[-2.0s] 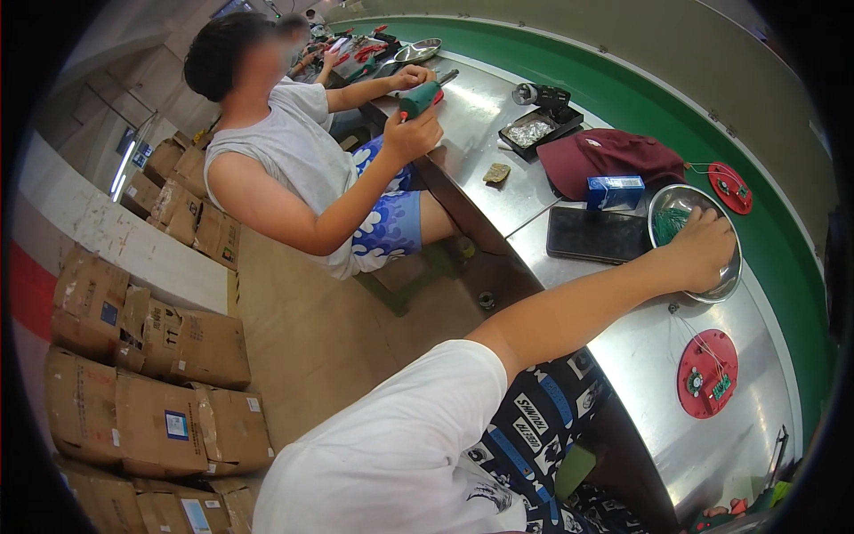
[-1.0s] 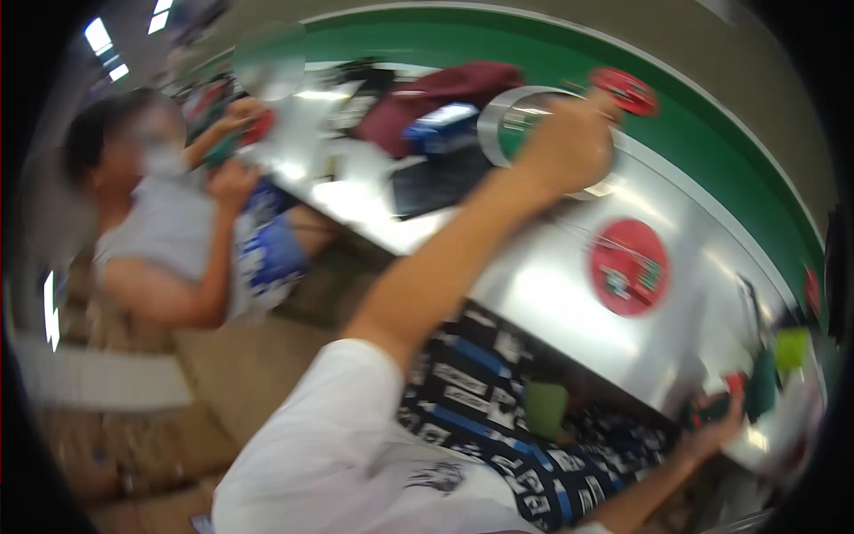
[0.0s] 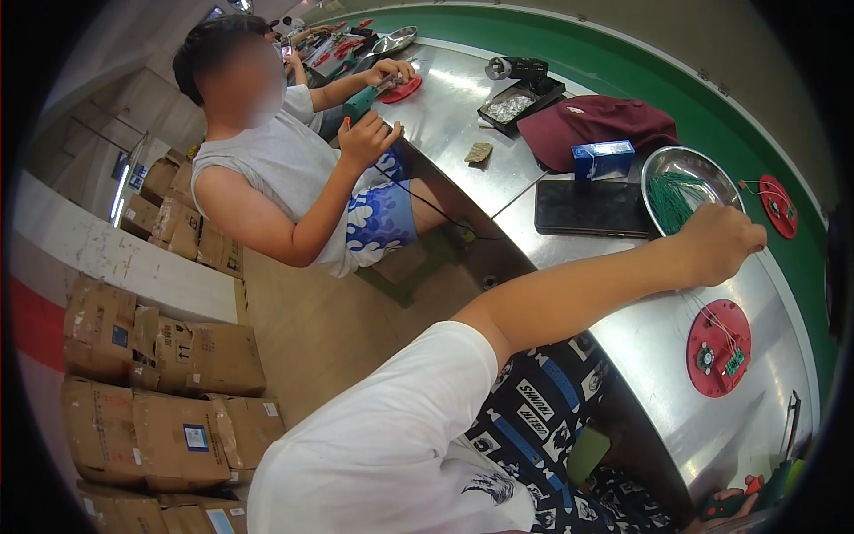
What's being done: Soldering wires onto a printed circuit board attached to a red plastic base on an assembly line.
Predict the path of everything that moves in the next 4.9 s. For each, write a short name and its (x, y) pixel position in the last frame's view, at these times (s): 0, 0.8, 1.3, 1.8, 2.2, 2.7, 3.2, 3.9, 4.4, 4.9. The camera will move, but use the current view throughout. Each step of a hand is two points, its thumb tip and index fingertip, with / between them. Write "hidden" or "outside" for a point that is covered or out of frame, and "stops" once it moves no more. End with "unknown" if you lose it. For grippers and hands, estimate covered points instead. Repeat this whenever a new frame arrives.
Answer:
green soldering gun: (766, 489) (769, 481) (758, 503) (754, 489) (746, 459) (750, 450) (758, 457) (756, 454) stops
red round base with circuit board: (718, 348) (718, 348) (727, 358) (735, 338) stops
left hand: (750, 246)/(749, 247) (748, 308)/(748, 306) (722, 379)/(732, 334) (740, 331)/(749, 325) (726, 334)/(729, 327) stops
right hand: (738, 506)/(759, 488) (758, 490)/(759, 474) (757, 496)/(757, 479) (734, 491)/(756, 466) (721, 466)/(737, 446) (724, 459)/(736, 441) (735, 464)/(756, 437) (730, 463)/(748, 440) stops

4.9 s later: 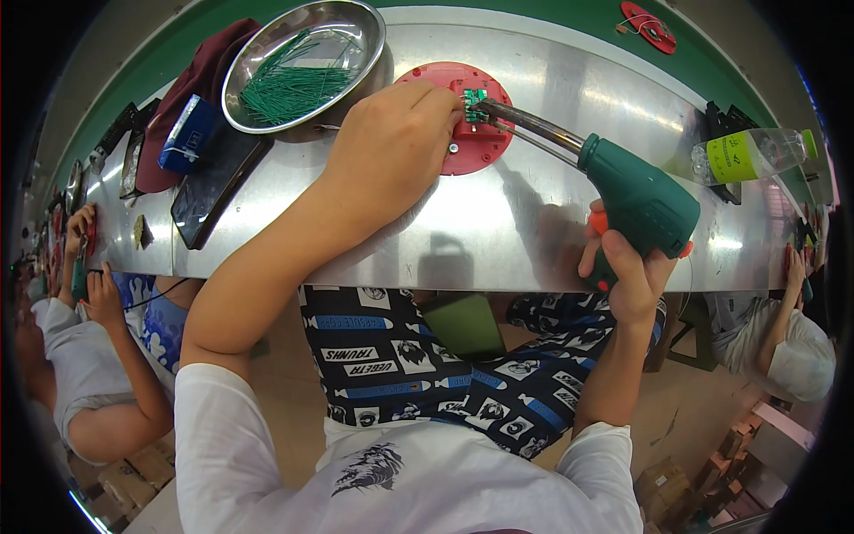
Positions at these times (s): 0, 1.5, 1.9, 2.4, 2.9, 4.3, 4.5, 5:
green soldering gun: (634, 195) (695, 216) (704, 219) (751, 338) (747, 302) (749, 247) (751, 277) (752, 267)
red round base with circuit board: (456, 117) (456, 117) (456, 117) (559, 116) (712, 53) stops
red round base with circuit board: (649, 27) (649, 27) (649, 27) (649, 27) (722, 81) (504, 124) (489, 115) (489, 115)
left hand: (449, 117)/(453, 107) (449, 111)/(452, 105) (445, 116)/(444, 107) (505, 122)/(539, 62) (689, 88)/(681, 78) (494, 106)/(492, 94) outside (324, 73)/(331, 66)
right hand: (606, 235)/(609, 190) (667, 238)/(668, 196) (682, 239)/(670, 203) (729, 330)/(749, 294) (740, 295)/(739, 274) (748, 258)/(740, 258) (748, 274)/(740, 257) (748, 260)/(740, 250)

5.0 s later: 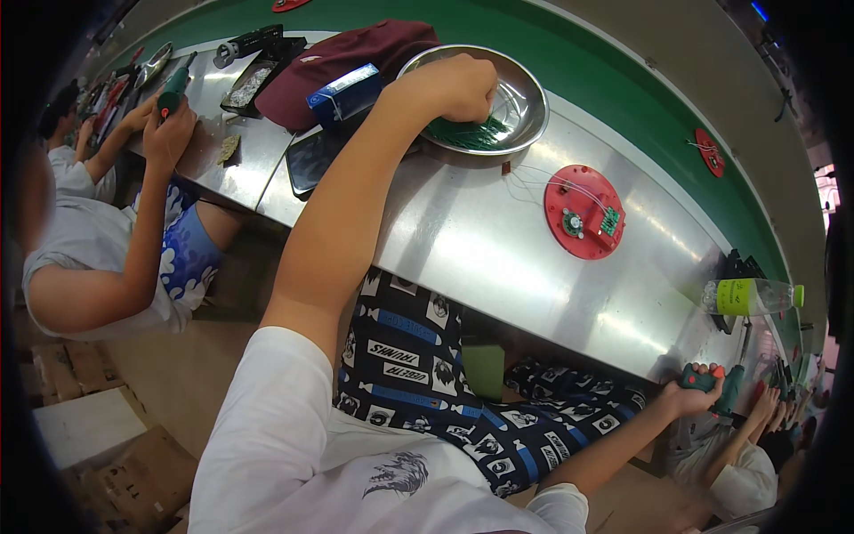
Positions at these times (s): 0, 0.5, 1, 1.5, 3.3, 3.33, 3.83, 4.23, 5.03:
green soldering gun: (723, 383) (721, 388) (721, 372) (723, 380) (676, 314) (676, 315) (676, 315) (676, 318) (669, 313)
thin green wire: hidden (509, 84) (487, 76) hidden (596, 203) (596, 204) (597, 205) (617, 213) (599, 209)
left hand: (475, 114)/(478, 110) (497, 92)/(493, 88) (476, 69)/(480, 69) (519, 60)/(516, 56) (580, 209)/(588, 201) (580, 208)/(588, 201) (578, 208)/(585, 203) (596, 211)/(608, 206) (584, 218)/(585, 211)
right hand: (721, 377)/(717, 368) (718, 377)/(714, 371) (717, 362)/(711, 355) (718, 362)/(714, 364) (649, 325)/(655, 308) (648, 326)/(654, 308) (647, 327)/(655, 306) (648, 329)/(655, 308) (640, 329)/(646, 310)

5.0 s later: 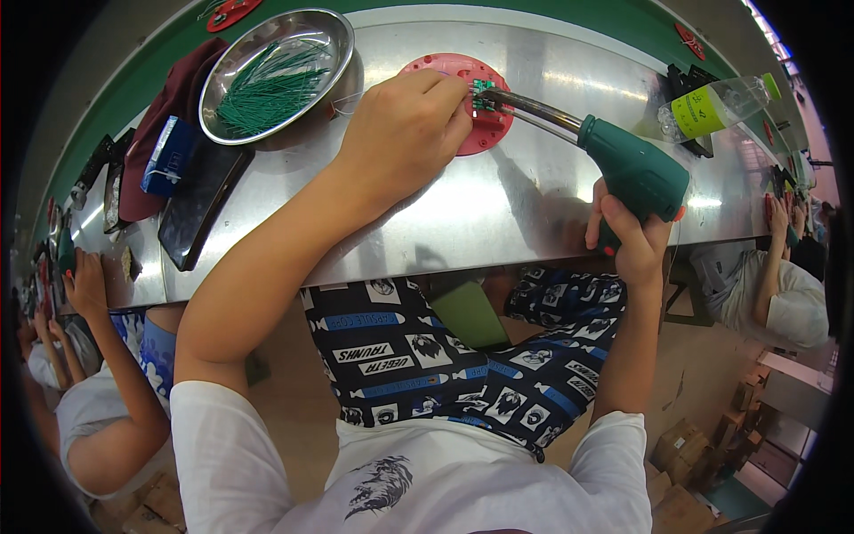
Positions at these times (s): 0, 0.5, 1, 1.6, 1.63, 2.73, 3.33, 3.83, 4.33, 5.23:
green soldering gun: (631, 166) (661, 164) (664, 166) (692, 180) (693, 181) (678, 167) (660, 153) (677, 138) stops
red round base with circuit board: (458, 104) (458, 104) (458, 104) (476, 114) (477, 118) outside stops
red round base with circuit board: (233, 12) (233, 12) (233, 12) (233, 12) (233, 12) outside outside (475, 137) stops
left hand: (461, 109)/(458, 101) (460, 106)/(456, 98) (459, 108)/(456, 99) (488, 128)/(481, 61) (489, 138)/(488, 75) outside outside (490, 305)/(497, 293) (475, 370)/(469, 351) (489, 357)/(479, 343)
right hand: (605, 201)/(600, 174) (638, 191)/(622, 162) (640, 191)/(625, 168) (666, 185)/(648, 163) (672, 187)/(655, 165) (659, 169)/(645, 172) (647, 152)/(628, 162) (657, 134)/(643, 142) (656, 143)/(641, 147) (657, 142)/(641, 144)

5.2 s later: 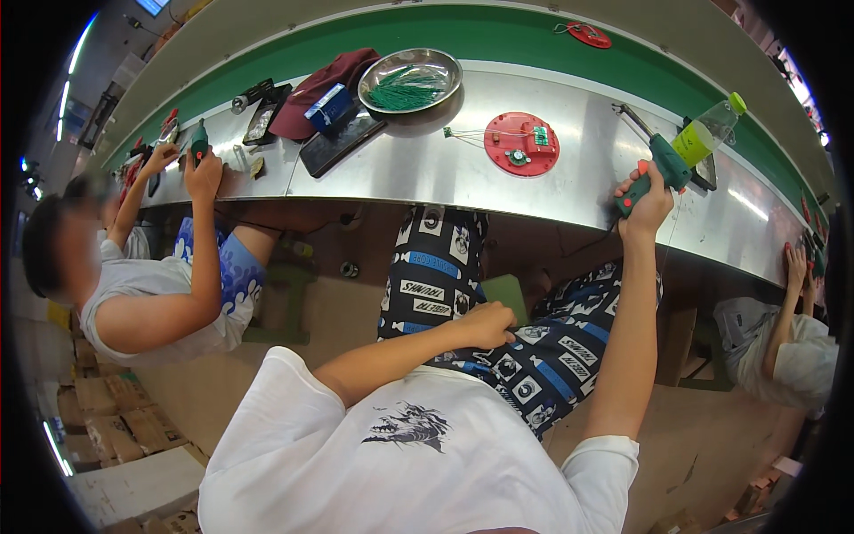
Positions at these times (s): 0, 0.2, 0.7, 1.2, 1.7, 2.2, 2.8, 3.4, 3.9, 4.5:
green soldering gun: (666, 163) (665, 162) (665, 162) (665, 165) (665, 169) (666, 172) (665, 167) (662, 171) (655, 198) (629, 216)
thin green wire: hidden hidden hidden hidden hidden hidden hidden (415, 59) (529, 136) (527, 142)
left hand: (511, 342)/(506, 330) (509, 344)/(503, 332) (489, 358)/(498, 337) (501, 348)/(493, 334) (504, 353)/(496, 341) (513, 353)/(499, 341) (436, 94)/(433, 93) (413, 63)/(413, 60) (516, 145)/(520, 135) (518, 154)/(518, 147)
right hand: (652, 162)/(642, 167) (651, 162)/(641, 167) (652, 162)/(639, 165) (653, 164)/(640, 166) (652, 171)/(640, 173) (653, 174)/(641, 175) (654, 173)/(641, 173) (652, 178)/(640, 174) (623, 206)/(631, 182) (604, 232)/(604, 215)

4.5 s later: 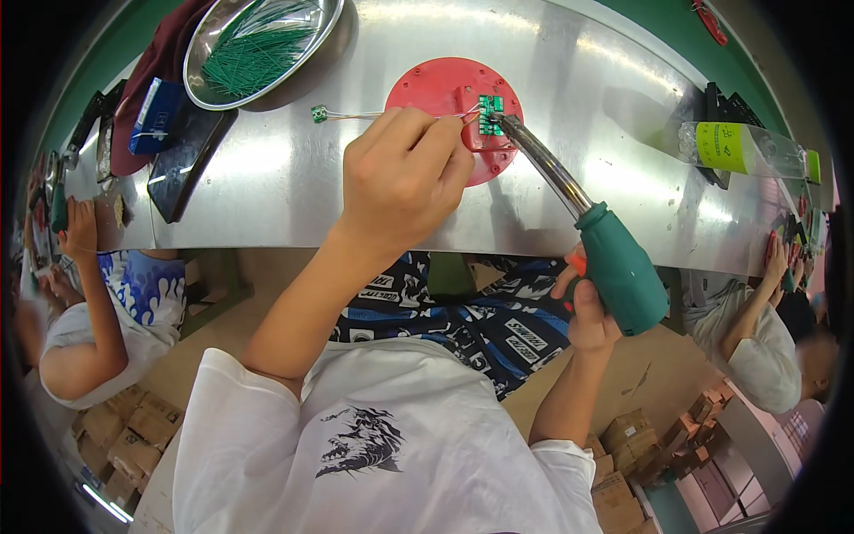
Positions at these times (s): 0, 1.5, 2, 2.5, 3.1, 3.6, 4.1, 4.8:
green soldering gun: (618, 264) (626, 266) (606, 259) (603, 254) (625, 259) (719, 188) (679, 14) (686, 30)
red round base with circuit board: (454, 121) (454, 121) (454, 121) (454, 121) (454, 121) (454, 121) (454, 121) (467, 106)
left hand: (454, 137)/(454, 132) (410, 133)/(424, 97) (456, 137)/(464, 126) (459, 138)/(462, 130) (457, 140)/(462, 130) (454, 137)/(459, 129) (452, 146)/(460, 136) (474, 128)/(497, 63)
right hand: (577, 284)/(583, 245) (585, 278)/(595, 240) (569, 277)/(578, 237) (568, 274)/(571, 242) (584, 274)/(591, 236) (694, 188)/(680, 149) (654, 4)/outside (661, 13)/(645, 12)

